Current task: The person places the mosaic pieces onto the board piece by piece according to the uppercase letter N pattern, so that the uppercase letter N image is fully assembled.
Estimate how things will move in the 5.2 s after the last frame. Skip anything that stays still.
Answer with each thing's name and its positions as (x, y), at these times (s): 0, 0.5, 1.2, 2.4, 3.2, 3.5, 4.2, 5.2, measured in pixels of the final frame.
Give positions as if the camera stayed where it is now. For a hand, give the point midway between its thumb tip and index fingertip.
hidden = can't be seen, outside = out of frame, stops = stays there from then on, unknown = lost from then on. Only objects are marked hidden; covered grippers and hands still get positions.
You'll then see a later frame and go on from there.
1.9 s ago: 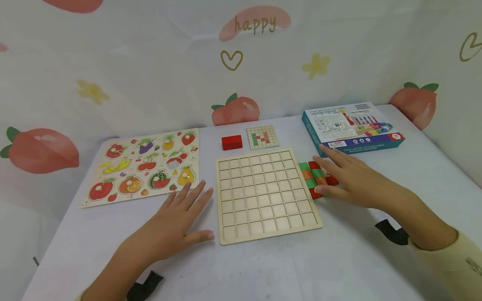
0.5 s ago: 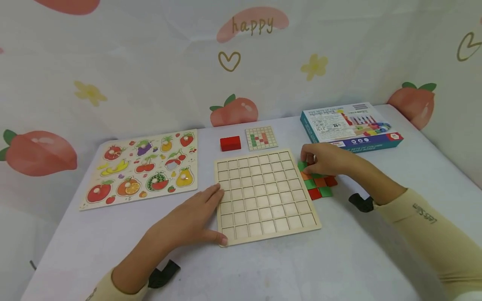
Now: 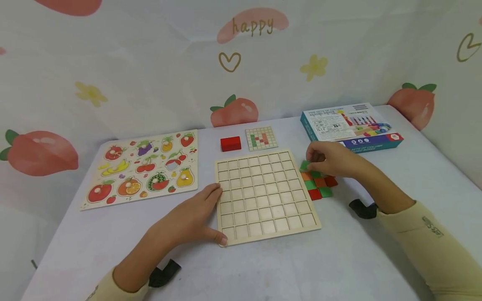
green square mosaic tile: (304, 166) (306, 162) (293, 169) (257, 173) (235, 183) stops
right hand: (306, 166) (306, 162) (293, 168) (257, 172) (234, 181) (235, 185) (256, 176) (312, 172)

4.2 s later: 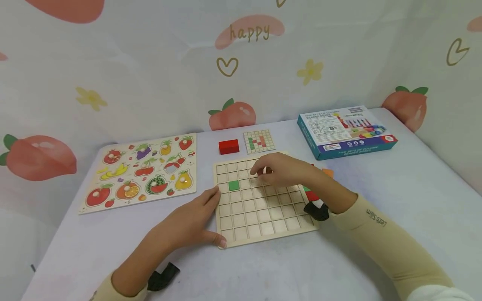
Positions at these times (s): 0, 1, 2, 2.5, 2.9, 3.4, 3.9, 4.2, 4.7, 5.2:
green square mosaic tile: hidden (308, 171) (301, 171) (300, 167) (297, 166) (289, 169) (277, 174) (271, 178) (261, 183) (251, 186)
right hand: (254, 178) (309, 173) (302, 172) (300, 166) (298, 164) (290, 168) (277, 172) (271, 175) (261, 180) (251, 184)

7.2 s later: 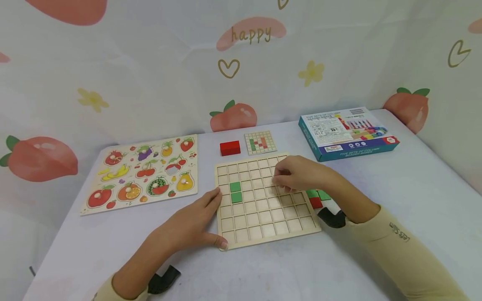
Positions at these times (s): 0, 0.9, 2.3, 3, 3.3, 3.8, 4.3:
green square mosaic tile: (312, 193) (311, 193) (309, 190) (305, 183) (299, 183) (287, 186) (273, 189)
right hand: (275, 186) (311, 199) (310, 193) (306, 183) (300, 183) (287, 185) (274, 188)

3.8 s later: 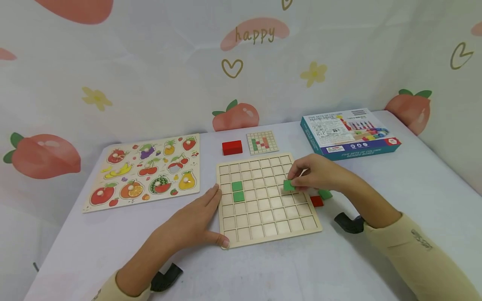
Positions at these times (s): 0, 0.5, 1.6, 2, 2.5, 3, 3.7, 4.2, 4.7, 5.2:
green square mosaic tile: (289, 186) (275, 188) (248, 200) (240, 205) stops
right hand: (289, 184) (276, 188) (248, 198) (240, 204) (239, 208) (247, 203) (319, 200) (317, 195) (324, 200) (327, 201)

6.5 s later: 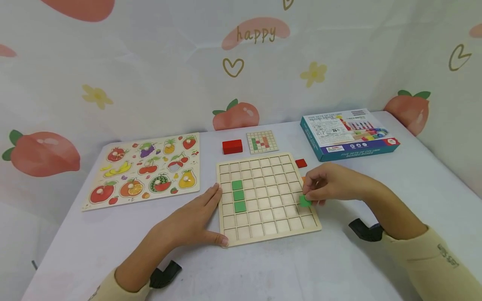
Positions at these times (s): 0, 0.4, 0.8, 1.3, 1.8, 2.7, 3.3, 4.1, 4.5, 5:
green square mosaic tile: (305, 201) (293, 203) (276, 207) (255, 215) (241, 218) stops
right hand: (304, 200) (293, 203) (277, 207) (255, 214) (241, 218) (242, 217) (288, 168) (303, 168) stops

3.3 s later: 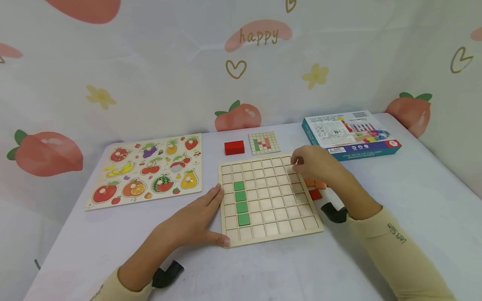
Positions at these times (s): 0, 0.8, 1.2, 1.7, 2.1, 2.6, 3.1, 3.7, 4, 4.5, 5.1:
red square mosaic tile: (303, 166) (304, 167) (304, 168) (303, 167) (301, 165) (288, 172) (267, 184) (257, 192) (254, 192) stops
right hand: (290, 169) (305, 169) (305, 169) (303, 167) (301, 165) (288, 172) (267, 183) (257, 191) (254, 191) (253, 193) (252, 196)

